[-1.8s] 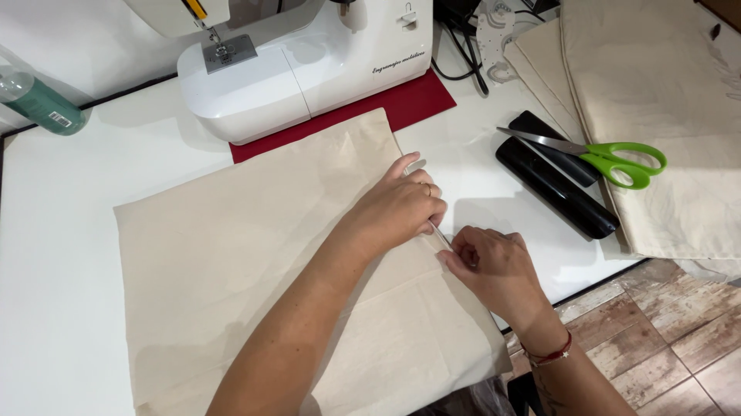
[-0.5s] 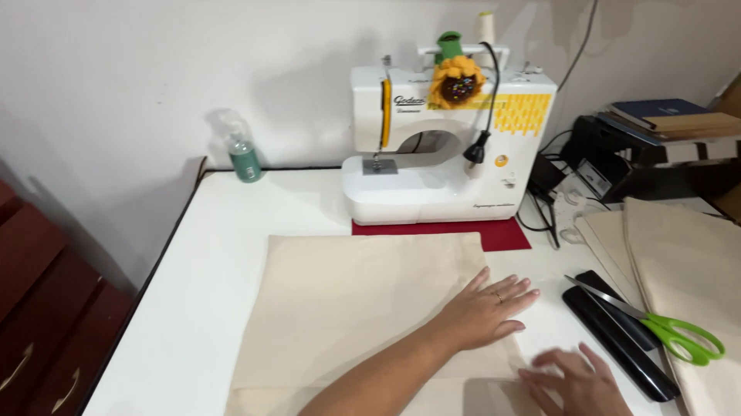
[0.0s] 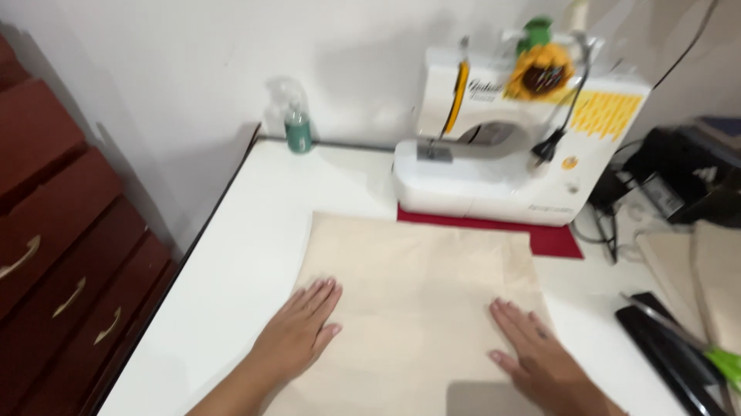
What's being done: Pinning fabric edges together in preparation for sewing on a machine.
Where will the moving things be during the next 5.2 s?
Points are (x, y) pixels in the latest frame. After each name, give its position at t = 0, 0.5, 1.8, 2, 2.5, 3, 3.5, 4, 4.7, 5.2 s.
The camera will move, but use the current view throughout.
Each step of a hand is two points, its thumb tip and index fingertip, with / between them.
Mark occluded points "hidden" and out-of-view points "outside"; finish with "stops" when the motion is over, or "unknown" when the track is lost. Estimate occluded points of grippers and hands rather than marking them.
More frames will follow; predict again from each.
yellow-headed pin: hidden hidden hidden hidden hidden hidden (463, 289) (476, 297) (506, 288) (438, 319)
blue-headed pin: hidden hidden hidden hidden hidden hidden (460, 291) (469, 306) stops
left hand: (337, 325)/(338, 285) (338, 336)/(340, 290) (429, 371)/(455, 345) (428, 367)/(454, 344) (428, 366)/(454, 345) (432, 385)/(457, 343) (446, 397)/(459, 343) (421, 357)/(420, 310) (346, 301)/(340, 269) (415, 355)/(427, 333)
right hand: (490, 352)/(490, 304) (517, 362)/(511, 317) (556, 72)/(559, 76) (556, 73)/(560, 76) (554, 71)/(558, 72) (562, 69)/(552, 69) (469, 292)/(470, 293) (477, 296)/(478, 291) (514, 291)/(515, 287) (448, 323)/(446, 316)

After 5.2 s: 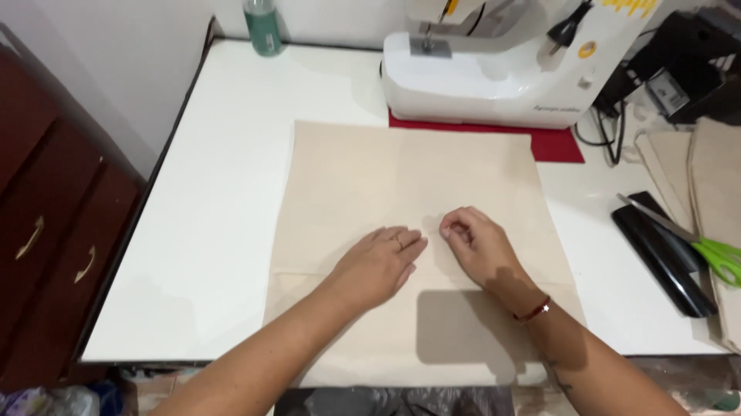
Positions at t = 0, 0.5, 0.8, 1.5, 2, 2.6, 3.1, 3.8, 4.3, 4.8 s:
blue-headed pin: (467, 218) (467, 218) (467, 218) (467, 218) (467, 218) (467, 218) (467, 218) (467, 218) (466, 220) (444, 279)
left hand: (412, 267)/(423, 246) (409, 271)/(422, 243) (408, 271)/(422, 243) (408, 269)/(413, 236) (408, 279)/(410, 248) (412, 276)/(416, 249) (397, 283)/(398, 244) (348, 268)/(333, 227) (441, 336)/(431, 285) (444, 329)/(432, 285)
right hand: (446, 235)/(443, 227) (446, 236)/(443, 238) (445, 240)/(442, 241) (452, 250)/(446, 250) (443, 246)/(441, 249) (442, 243)/(438, 242) (447, 255)/(439, 244) (511, 263)/(508, 228) (465, 217)/(467, 218) (467, 282)/(449, 281)

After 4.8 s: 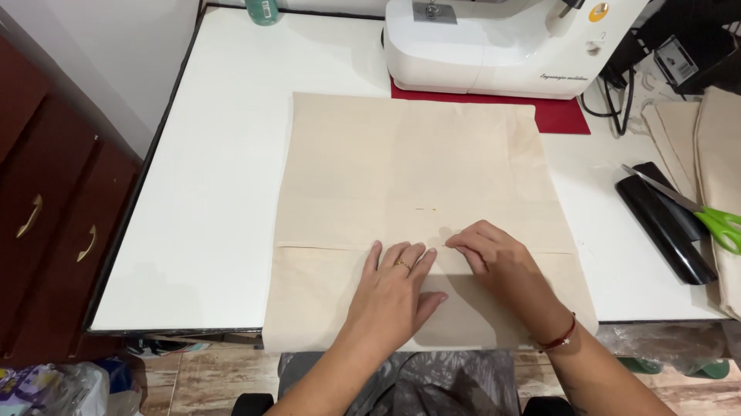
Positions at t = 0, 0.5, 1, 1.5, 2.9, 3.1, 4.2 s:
left hand: (443, 296)/(431, 254) (442, 297)/(430, 255) (440, 293)/(429, 252) (441, 290)/(429, 254) (385, 268)/(370, 220) (349, 252)/(335, 204) (289, 240)/(296, 211)
right hand: (466, 250)/(448, 249) (457, 251)/(445, 248) (456, 250)/(450, 250) (456, 248)/(449, 248) (491, 258)/(481, 214) (507, 254)/(500, 207) outside

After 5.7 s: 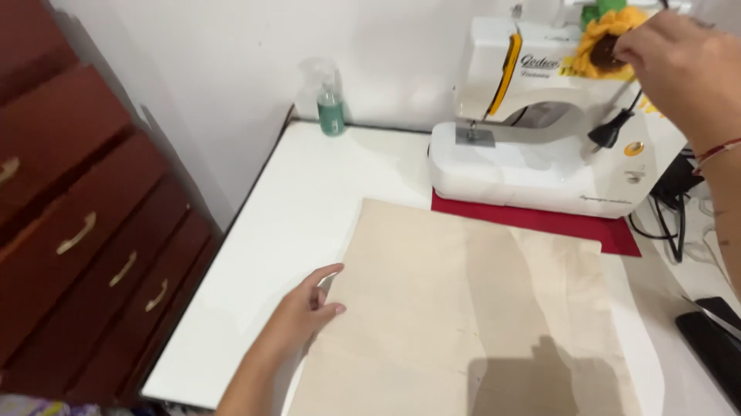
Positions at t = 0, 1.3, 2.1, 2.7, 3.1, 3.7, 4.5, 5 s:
left hand: (340, 304)/(344, 268) (333, 326)/(352, 289) (349, 316)/(360, 283) (347, 334)/(362, 291) (345, 332)/(358, 291) (345, 330)/(357, 290) (345, 324)/(357, 284) (351, 324)/(355, 268)
right hand: (626, 36)/(628, 43) (369, 294)/(366, 299) (375, 288)/(372, 292) (378, 301)/(378, 303) (376, 299)/(377, 301) (373, 302)/(374, 303) (368, 301)/(365, 299) (371, 298)/(369, 291)

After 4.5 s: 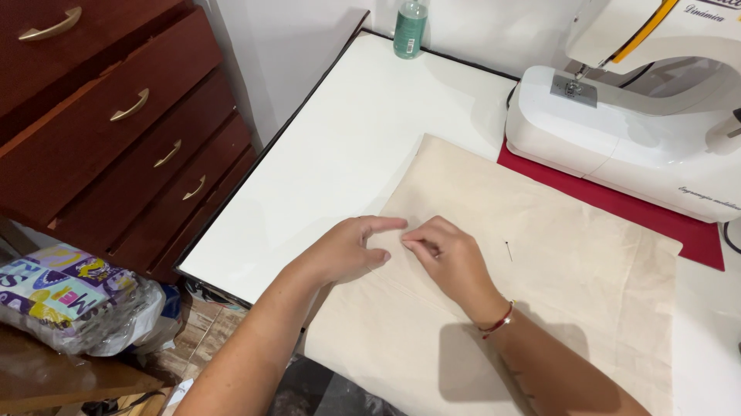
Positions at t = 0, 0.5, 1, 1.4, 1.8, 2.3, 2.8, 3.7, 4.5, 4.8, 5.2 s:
black-headed pin: (508, 250) (508, 250) (508, 250) (508, 250) (508, 250) (508, 250) (508, 250) (508, 250) outside (683, 384) (667, 373)
left hand: (383, 259)/(403, 223) (391, 261)/(404, 206) (389, 268)/(408, 210) (394, 269)/(414, 212) (396, 269)/(413, 212) (393, 253)/(414, 233) (416, 277)/(441, 237) (458, 349)/(501, 309) (636, 368)/(657, 369) (639, 370)/(660, 365) (630, 366)/(651, 360)
right hand: (408, 244)/(405, 241) (411, 242)/(409, 234) (410, 240)/(407, 235) (413, 247)/(410, 241) (412, 253)/(408, 243) (440, 274)/(432, 232) (592, 379)/(619, 326) (500, 259)/(508, 250) outside (666, 393)/(669, 387) (661, 383)/(665, 384)

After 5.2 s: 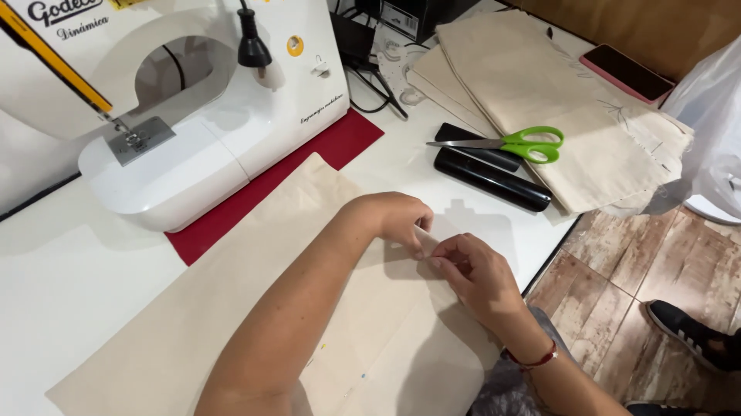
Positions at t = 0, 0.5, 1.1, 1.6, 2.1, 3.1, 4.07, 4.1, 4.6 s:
left hand: (417, 261)/(420, 237) (418, 258)/(437, 239) (416, 257)/(434, 239) (417, 256)/(431, 242) (415, 257)/(431, 240) (417, 252)/(436, 235) (409, 263)/(433, 245) stops
right hand: (433, 259)/(435, 255) (432, 265)/(436, 258) (435, 272)/(436, 265) (435, 269)/(433, 273) (438, 269)/(436, 270) stops

